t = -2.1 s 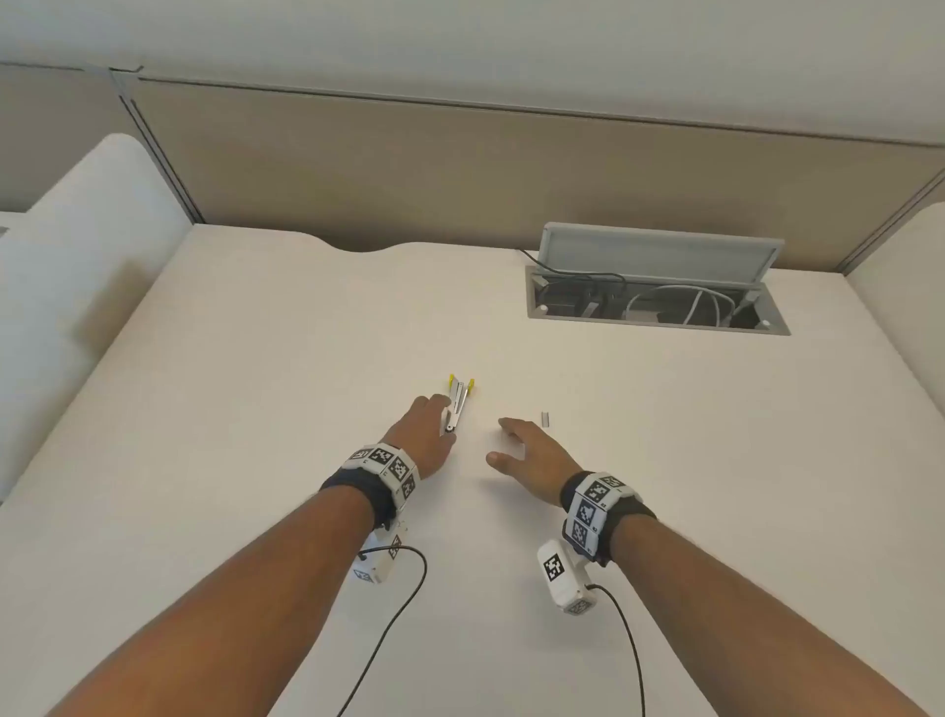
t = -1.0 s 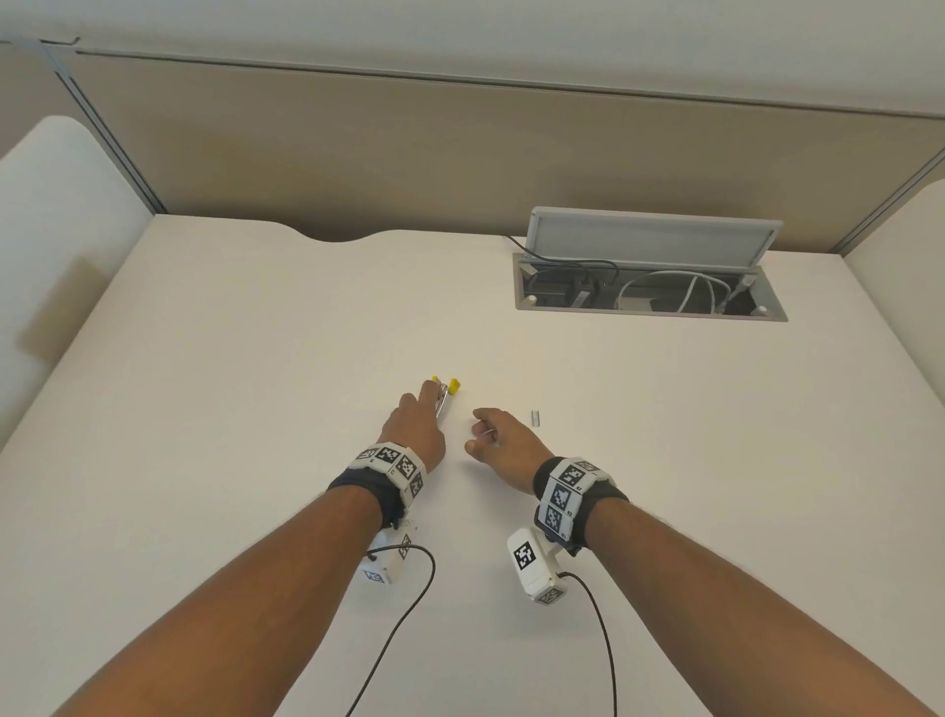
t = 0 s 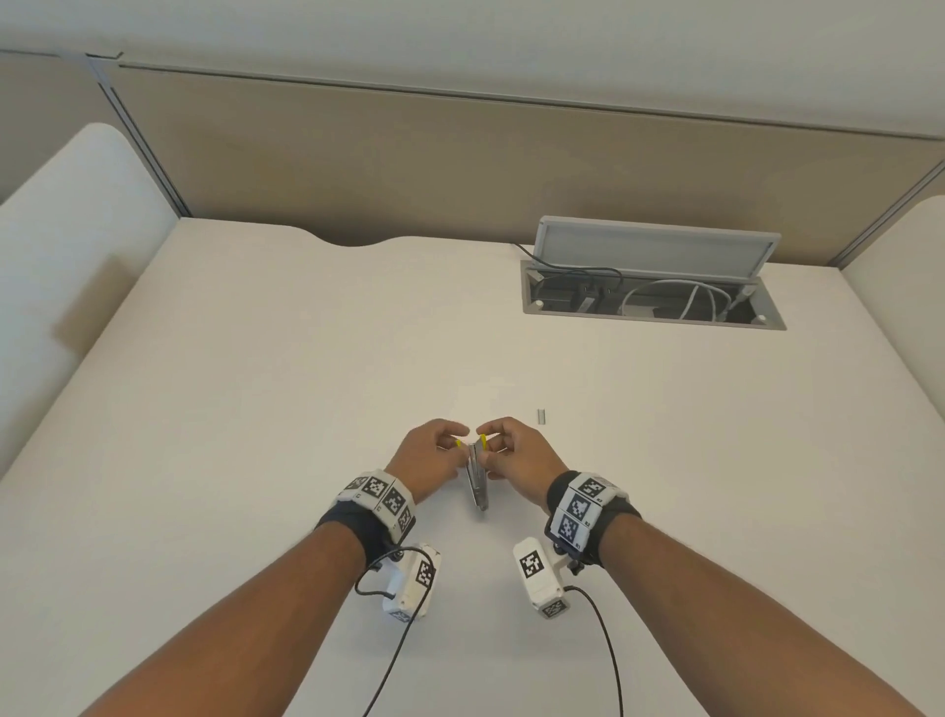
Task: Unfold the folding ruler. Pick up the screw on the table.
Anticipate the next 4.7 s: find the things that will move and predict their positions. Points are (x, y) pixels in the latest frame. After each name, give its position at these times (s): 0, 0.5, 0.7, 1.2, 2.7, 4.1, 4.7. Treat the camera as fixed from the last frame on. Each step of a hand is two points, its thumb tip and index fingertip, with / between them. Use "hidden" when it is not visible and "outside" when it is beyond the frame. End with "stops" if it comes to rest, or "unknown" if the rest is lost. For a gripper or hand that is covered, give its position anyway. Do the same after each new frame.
folding metal tool with yellow tips: (475, 473) (477, 484) (479, 484) (476, 482) (461, 486) (459, 508) (457, 504)
left hand: (469, 452)/(467, 439) (468, 452)/(463, 465) (471, 457)/(465, 461) (457, 450)/(460, 459) (442, 436)/(452, 433) (451, 445)/(468, 450) (446, 440)/(463, 444)
right hand: (482, 455)/(479, 436) (478, 464)/(473, 446) (476, 466)/(472, 450) (479, 459)/(478, 444) (482, 488)/(478, 472) (477, 478)/(466, 465) (487, 454)/(488, 448)

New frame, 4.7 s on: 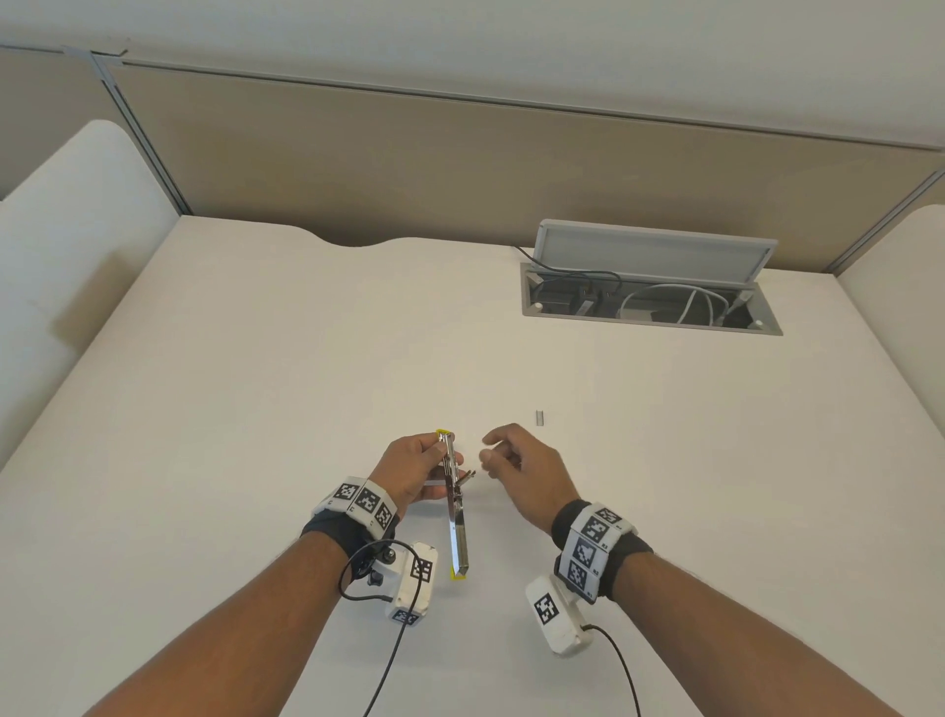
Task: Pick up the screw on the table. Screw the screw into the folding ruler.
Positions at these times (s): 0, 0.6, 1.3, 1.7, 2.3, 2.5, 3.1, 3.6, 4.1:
folding metal tool with yellow tips: (455, 504) (460, 511) (462, 510) (467, 512) (479, 510) stops
small silver metal fastener: (539, 418) (539, 418) (527, 435) (520, 445) hidden hidden hidden hidden hidden
left hand: (445, 441)/(462, 444) (450, 448)/(466, 448) (450, 450)/(466, 447) (457, 449)/(471, 448) stops
right hand: (486, 455)/(486, 449) (536, 434)/(535, 405) (544, 452)/(537, 450) (499, 452)/(498, 453) (483, 472)/(476, 465) (482, 472)/(481, 465) (479, 478)/(479, 473) (483, 479)/(474, 470) (497, 482)/(485, 482)

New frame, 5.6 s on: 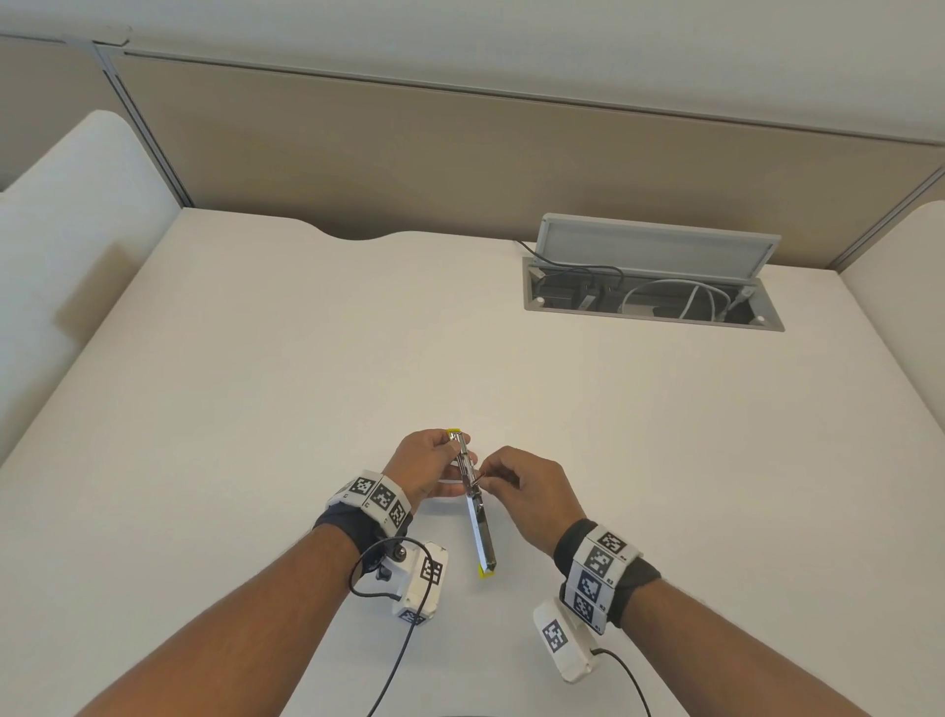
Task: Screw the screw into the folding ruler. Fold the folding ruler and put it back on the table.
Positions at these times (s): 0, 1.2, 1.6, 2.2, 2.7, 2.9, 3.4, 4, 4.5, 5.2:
folding metal tool with yellow tips: (474, 501) (477, 510) (477, 509) (472, 491) (467, 476) (474, 475) (476, 479) (473, 483) (475, 489) (480, 476)
left hand: (460, 443)/(471, 443) (465, 451)/(475, 453) (464, 449)/(471, 454) (455, 437)/(462, 441) (457, 448)/(467, 450) (470, 449)/(482, 457) (498, 473)/(497, 472) (490, 477)/(488, 479) (494, 482)/(491, 485) (497, 472)/(490, 469)
right hand: (486, 481)/(484, 479) (484, 474)/(472, 467) (473, 487)/(465, 465) (460, 525)/(472, 459) (487, 465)/(491, 462) (487, 446)/(477, 456) (494, 435)/(471, 453) (486, 440)/(462, 463) (484, 445)/(464, 469) (494, 438)/(467, 460)

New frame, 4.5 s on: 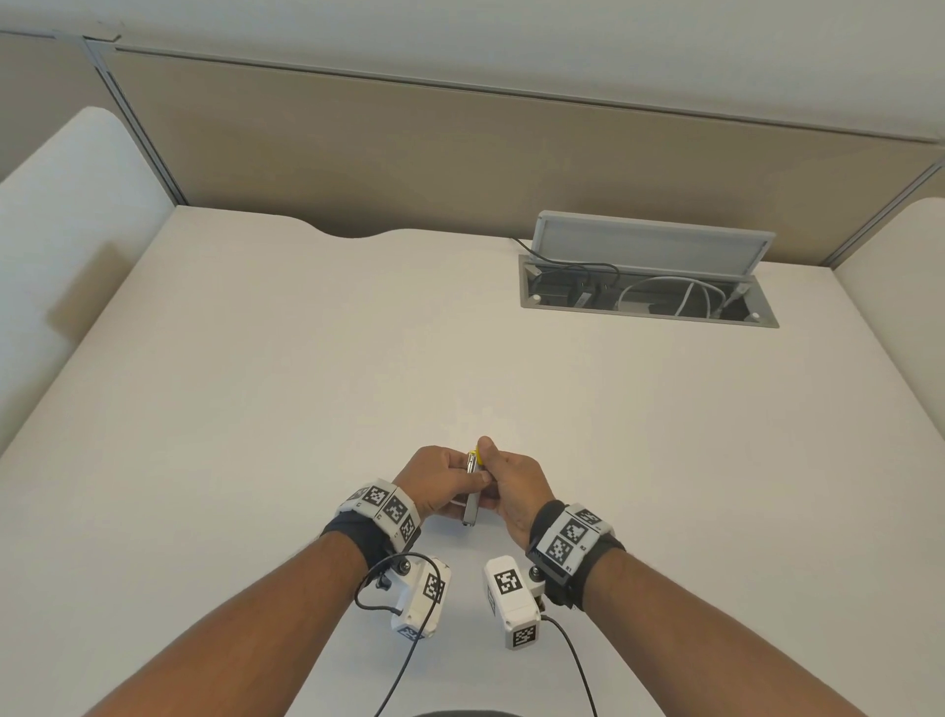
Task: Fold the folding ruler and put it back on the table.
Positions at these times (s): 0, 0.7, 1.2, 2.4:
folding metal tool with yellow tips: (472, 486) (477, 474) (467, 450) (514, 387)
left hand: (491, 479)/(488, 482) (494, 469)/(487, 466) (475, 450)/(474, 453) (449, 442)/(445, 434)
right hand: (481, 442)/(461, 466) (491, 435)/(464, 457) (465, 472)/(458, 458) (522, 404)/(534, 395)

